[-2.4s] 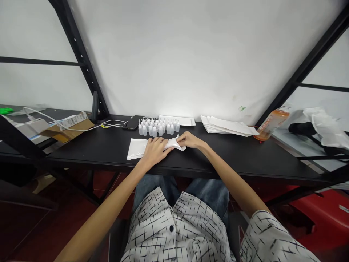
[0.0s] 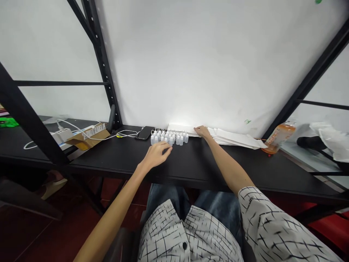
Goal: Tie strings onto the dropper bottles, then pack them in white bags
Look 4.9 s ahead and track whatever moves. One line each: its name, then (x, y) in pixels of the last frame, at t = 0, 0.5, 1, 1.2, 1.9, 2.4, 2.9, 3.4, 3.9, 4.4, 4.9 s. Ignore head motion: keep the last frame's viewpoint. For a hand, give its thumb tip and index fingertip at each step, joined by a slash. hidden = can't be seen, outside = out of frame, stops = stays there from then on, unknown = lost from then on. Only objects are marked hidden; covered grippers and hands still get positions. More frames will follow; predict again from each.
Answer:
white packaging bag: (237, 138) (237, 137) (238, 137) (237, 137) (238, 138) (192, 155) (184, 154) (182, 158) (180, 158) (177, 157) (177, 157)
small dropper bottle: hidden hidden hidden hidden hidden hidden hidden (187, 138) (204, 145) (203, 145) hidden
small dropper bottle: hidden hidden hidden hidden hidden hidden hidden (190, 139) (208, 148) (211, 153) (211, 153)
left hand: (171, 148)/(173, 151) (176, 154)/(176, 157) (176, 155)/(175, 157) (175, 155)/(175, 158) (176, 155)/(174, 158) (162, 142)/(162, 145) (183, 162)/(182, 156) (189, 166)/(185, 153) (196, 163)/(193, 154) (193, 156)/(189, 148) (192, 157)/(189, 149)
right hand: (194, 128)/(196, 129) (231, 140)/(228, 135) (236, 141)/(233, 139) (235, 142)/(233, 141) (238, 135)/(235, 134) (185, 160)/(184, 160) (180, 132)/(181, 129) (190, 131)/(190, 133) (209, 142)/(210, 143) (210, 141)/(209, 142) (207, 144)/(205, 142)

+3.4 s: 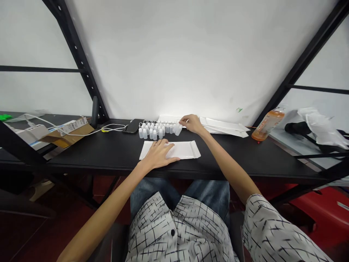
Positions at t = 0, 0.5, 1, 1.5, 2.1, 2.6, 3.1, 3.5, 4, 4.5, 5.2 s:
white packaging bag: (170, 150) (168, 150) (165, 149) (165, 149) (164, 150) (165, 150) (166, 150) (166, 150) (169, 147) (187, 92) (177, 116)
small dropper bottle: (176, 129) (195, 135) (193, 136) hidden hidden hidden hidden hidden hidden hidden hidden
small dropper bottle: (179, 130) (197, 138) (200, 143) (200, 143) (201, 147) (189, 141) (188, 142) hidden hidden hidden hidden
left hand: (178, 158)/(175, 145) (185, 154)/(183, 145) (182, 147)/(179, 139) (182, 148)/(179, 140) (182, 151)/(178, 142) (182, 151)/(179, 143) (184, 149)/(182, 141) (184, 150)/(182, 142) (185, 144)/(183, 136) (194, 87)/(191, 90) (184, 115)/(187, 106)
right hand: (180, 122)/(179, 124) (199, 132)/(200, 133) (200, 131)/(199, 132) (197, 134)/(196, 133) (196, 142)/(196, 137) (191, 139)/(192, 138) (193, 139)/(192, 140) (189, 148)/(189, 151) (199, 128)/(198, 134) (207, 122)/(205, 130) (224, 130)/(221, 131)

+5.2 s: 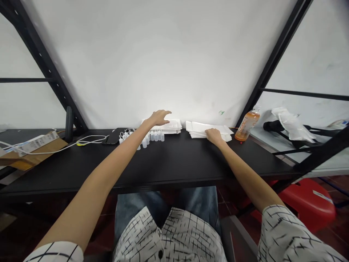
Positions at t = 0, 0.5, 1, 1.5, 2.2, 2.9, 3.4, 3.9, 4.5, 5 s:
white packaging bag: (209, 129) (194, 131) (161, 155) (149, 158) (145, 161) (150, 160) (148, 161) stops
left hand: (169, 122)/(171, 113) (147, 140)/(149, 138) (151, 153)/(155, 149) (159, 166)/(158, 155) (157, 162)/(154, 157) (169, 164)/(163, 154) (166, 159)/(162, 155) (158, 155)/(159, 157) (155, 149)/(159, 151) (156, 152)/(159, 154)
right hand: (209, 134)/(207, 135) (194, 133)/(191, 133) (158, 160)/(154, 161) (142, 137)/(143, 135) (178, 139)/(179, 140) (180, 137)/(182, 138) (179, 144)/(180, 144) (181, 147)/(180, 147) (176, 148)/(175, 147) (181, 141)/(180, 140)

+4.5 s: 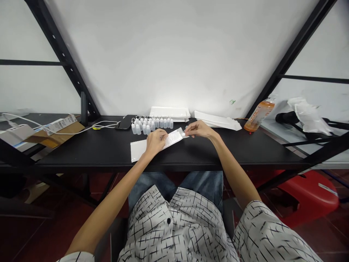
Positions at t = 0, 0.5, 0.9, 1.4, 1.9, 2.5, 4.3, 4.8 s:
white packaging bag: (159, 144) (158, 146) (157, 146) (157, 145) (154, 145) (154, 144) (148, 143) (149, 143)
small dropper bottle: (187, 128) (189, 129) (188, 129) (185, 136) (176, 135) hidden hidden hidden
left hand: (165, 135)/(169, 137) (166, 138)/(168, 140) (165, 138)/(168, 140) (164, 136)/(168, 139) (162, 136)/(165, 138) (162, 135)/(165, 138) (158, 135)/(160, 137) (159, 135)/(161, 138)
right hand: (186, 135)/(185, 134) (190, 128)/(189, 127) (194, 131)/(195, 132) (189, 135)/(191, 138) (179, 131)/(179, 133) (179, 137)/(178, 135) (176, 139)/(174, 138) (172, 141)/(171, 141)

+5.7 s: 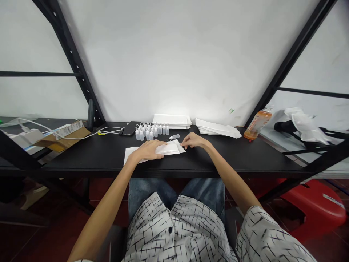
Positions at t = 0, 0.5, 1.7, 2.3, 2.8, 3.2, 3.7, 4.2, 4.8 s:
white packaging bag: (155, 151) (173, 137) (172, 119) stops
white packaging bag: (218, 127) (218, 127) (218, 127) (215, 119) (199, 132) (178, 144) (174, 144) (172, 147) (172, 148)
small dropper bottle: (174, 137) (174, 137) (174, 137) (174, 137) (174, 137) (174, 137) (174, 137) (171, 136) (192, 136)
left hand: (162, 156)/(167, 144) (163, 150)/(170, 130) (168, 120)/(174, 115) (169, 121)/(173, 116) (172, 118)/(171, 115) (172, 117)/(172, 115) (178, 119)/(179, 116) (171, 152)/(168, 150) (181, 155)/(180, 145)
right hand: (180, 146)/(184, 147) (194, 123)/(196, 125) (219, 131)/(217, 131) (223, 119)/(220, 119) (214, 130)/(209, 130) (188, 153)/(187, 154) (190, 141)/(187, 141) (174, 136)/(171, 136) (191, 134)/(193, 133)

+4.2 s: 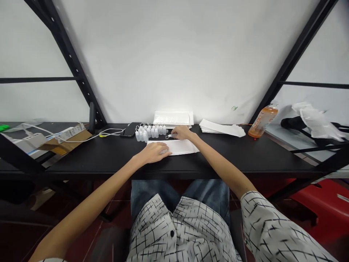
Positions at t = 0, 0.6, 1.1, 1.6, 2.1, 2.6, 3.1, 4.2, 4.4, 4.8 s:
white packaging bag: (172, 148) (173, 149) (165, 151) (162, 151) (160, 151) (151, 152) (147, 151) stops
small dropper bottle: (172, 136) (193, 136) (190, 139) (187, 144) (188, 144) hidden hidden hidden hidden hidden
left hand: (171, 153)/(169, 151) (182, 156)/(181, 145) (175, 153)/(174, 148) (172, 153)/(171, 154) (170, 148)/(169, 151) (162, 148)/(163, 151) (158, 148)/(158, 151) stops
right hand: (175, 137)/(172, 136) (192, 134)/(194, 133) (193, 137)/(192, 136) (189, 143)/(190, 142) (192, 143)/(191, 142) (176, 148)/(172, 146) (170, 149)/(168, 148) (180, 133)/(180, 135) (176, 140)/(176, 141) (170, 136)/(169, 136)

